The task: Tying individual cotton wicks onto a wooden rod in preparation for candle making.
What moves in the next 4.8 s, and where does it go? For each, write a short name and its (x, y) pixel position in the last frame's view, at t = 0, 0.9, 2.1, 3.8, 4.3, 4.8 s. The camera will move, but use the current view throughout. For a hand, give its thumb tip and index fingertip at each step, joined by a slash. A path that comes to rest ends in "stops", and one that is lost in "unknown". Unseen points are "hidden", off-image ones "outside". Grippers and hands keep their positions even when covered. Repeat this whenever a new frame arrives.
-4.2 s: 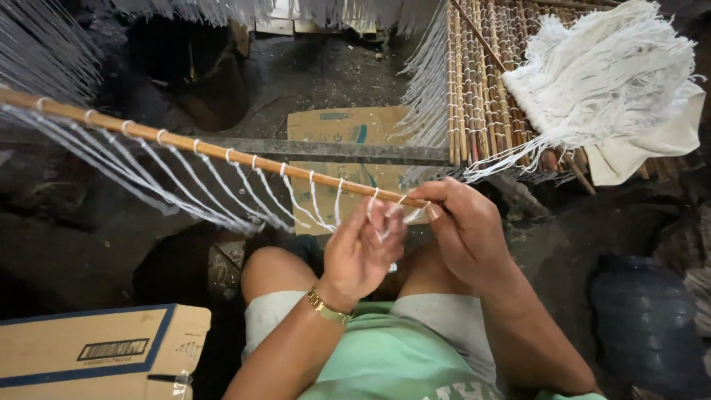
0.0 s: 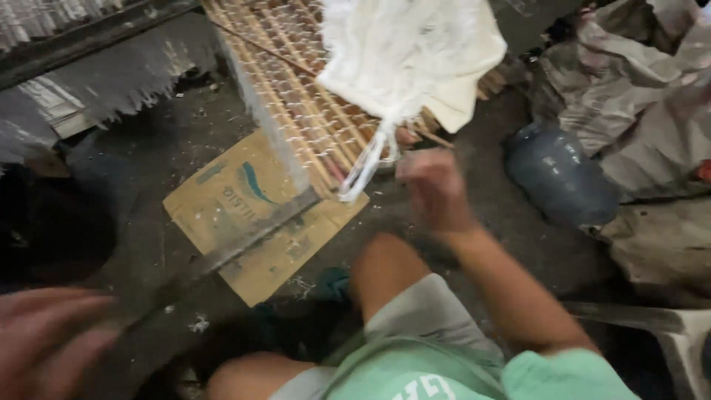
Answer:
rod with thick bundle of white wicks: (383, 56) (383, 56) (397, 54) (491, 205) (403, 286) (391, 288)
small bunch of white wicks: hidden hidden hidden (247, 334) (151, 371) (265, 344)
left hand: (117, 332)/(110, 299) (313, 394)/(312, 361) (310, 320)/(310, 324) (242, 326)/(235, 326) (142, 386)/(153, 367) (265, 384)/(239, 344)
right hand: (414, 177)/(404, 178) (444, 78)/(442, 82) (411, 114)/(402, 109) (545, 192)/(548, 178) (467, 257)/(479, 257) (458, 263)/(472, 261)

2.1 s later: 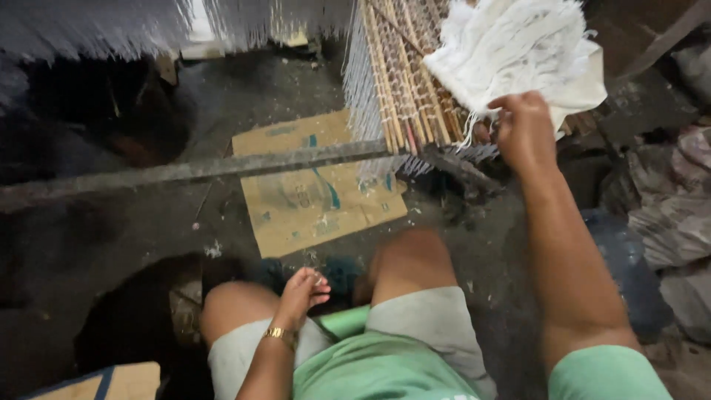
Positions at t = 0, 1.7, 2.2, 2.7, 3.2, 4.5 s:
rod with thick bundle of white wicks: (505, 61) (536, 232) (421, 271) (417, 253) (379, 266) (390, 243)
small bunch of white wicks: hidden (276, 238) (209, 202) (307, 220) (305, 256) (293, 240)
left hand: (319, 275)/(318, 278) (275, 227)/(269, 227) (198, 209)/(211, 200) (296, 245)/(284, 214) (321, 252)/(316, 243) (297, 269)/(286, 270)
right hand: (497, 114)/(490, 108) (596, 239)/(605, 226) (495, 266)/(506, 271) (491, 252)/(505, 254) (455, 254)/(465, 254) (457, 237)/(482, 241)

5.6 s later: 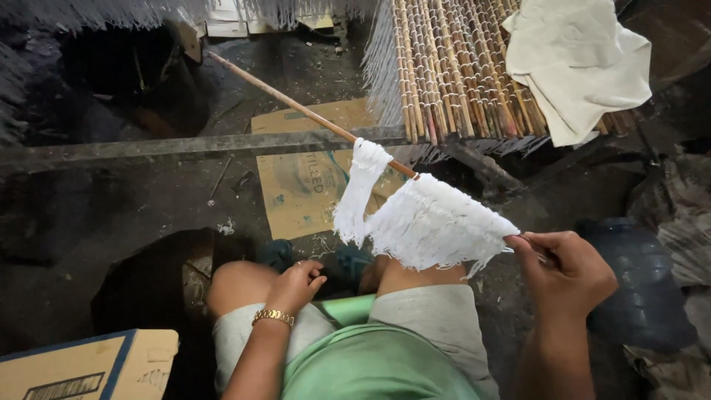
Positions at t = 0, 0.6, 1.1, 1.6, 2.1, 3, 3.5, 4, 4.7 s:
rod with thick bundle of white wicks: (433, 220) (429, 221) (427, 222) (428, 222) (431, 223) (392, 261) (411, 264) (665, 53) (538, 80)
small bunch of white wicks: (359, 189) (355, 188) (354, 187) (354, 188) (354, 188) (181, 219) (141, 247) (267, 257) (289, 232)
left hand: (322, 279)/(320, 269) (320, 277)/(319, 268) (320, 276)/(320, 268) (320, 276)/(319, 268) (321, 273)/(319, 266) (129, 193)/(83, 196) (18, 251)/(51, 255) (248, 239)/(252, 236) (289, 222)/(284, 219)
right hand: (512, 230)/(527, 239) (503, 236)/(521, 244) (500, 238)/(520, 246) (501, 238)/(522, 247) (504, 238)/(523, 246) (457, 266)/(474, 271) (480, 263)/(499, 259) outside (526, 149)/(518, 117)

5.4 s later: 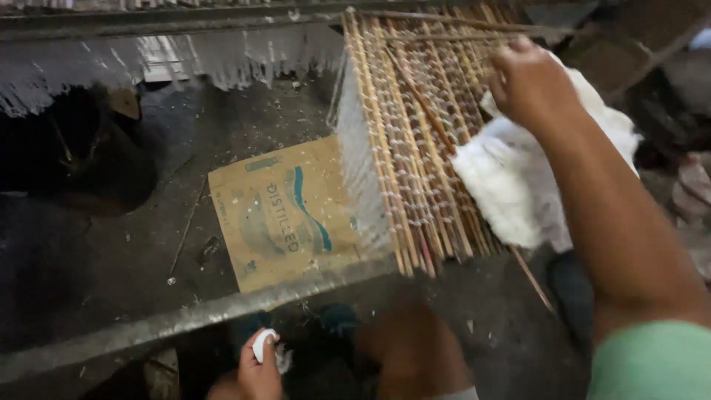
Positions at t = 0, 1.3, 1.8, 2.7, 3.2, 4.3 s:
small bunch of white wicks: (269, 348) (281, 337) outside outside outside outside
thin wooden rod: hidden hidden (492, 333) (495, 364) (496, 372) outside
left hand: (268, 337)/(263, 331) (283, 333)/(270, 325) outside/(185, 380) outside outside (230, 397)/(238, 377)
right hand: (490, 78)/(500, 74) outside (630, 383)/(628, 381) outside outside outside

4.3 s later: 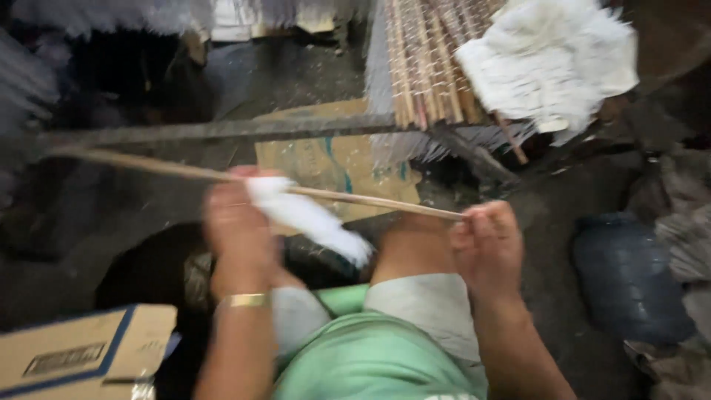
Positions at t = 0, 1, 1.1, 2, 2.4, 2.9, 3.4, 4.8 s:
small bunch of white wicks: (306, 217) (378, 222) (394, 223) (374, 231) (376, 218) (372, 225) (373, 228) (384, 216)
thin wooden rod: (278, 187) (460, 216) (458, 204) (297, 189) (269, 184) (285, 183) (290, 187) (322, 185)
left hand: (253, 177)/(260, 170) (310, 203)/(329, 185) (326, 206)/(339, 195) (370, 204)/(361, 220) (367, 215)/(369, 210) (334, 209)/(344, 202) (363, 220)/(371, 213) (259, 193)/(271, 199)
right hand: (482, 212)/(474, 215) (375, 224)/(387, 209) (384, 216)/(395, 206) (399, 193)/(391, 185) (370, 204)/(392, 199) (373, 205)/(398, 204) (370, 205)/(395, 204) (386, 196)/(401, 185)

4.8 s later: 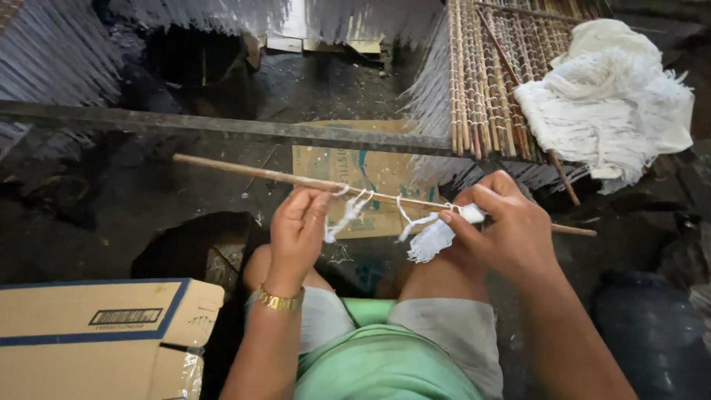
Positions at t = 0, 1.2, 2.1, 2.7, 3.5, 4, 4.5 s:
small bunch of white wicks: (439, 234) (475, 247) (534, 234) (523, 205) (433, 231) (424, 232) (410, 233)
thin wooden rod: (384, 197) (439, 193) (479, 146) (500, 128) (382, 173) (330, 184) (342, 172)
left hand: (326, 195)/(334, 202) (308, 177)/(320, 174) (302, 183)/(319, 204) (283, 216)/(297, 233) (398, 193)/(410, 198) (429, 220)/(419, 212) (378, 193)/(380, 210)
right hand: (444, 215)/(459, 208) (487, 212)/(493, 213) (577, 175)/(603, 176) (570, 152)/(612, 149) (460, 205)/(464, 193) (442, 201)/(446, 205) (429, 205)/(449, 209)

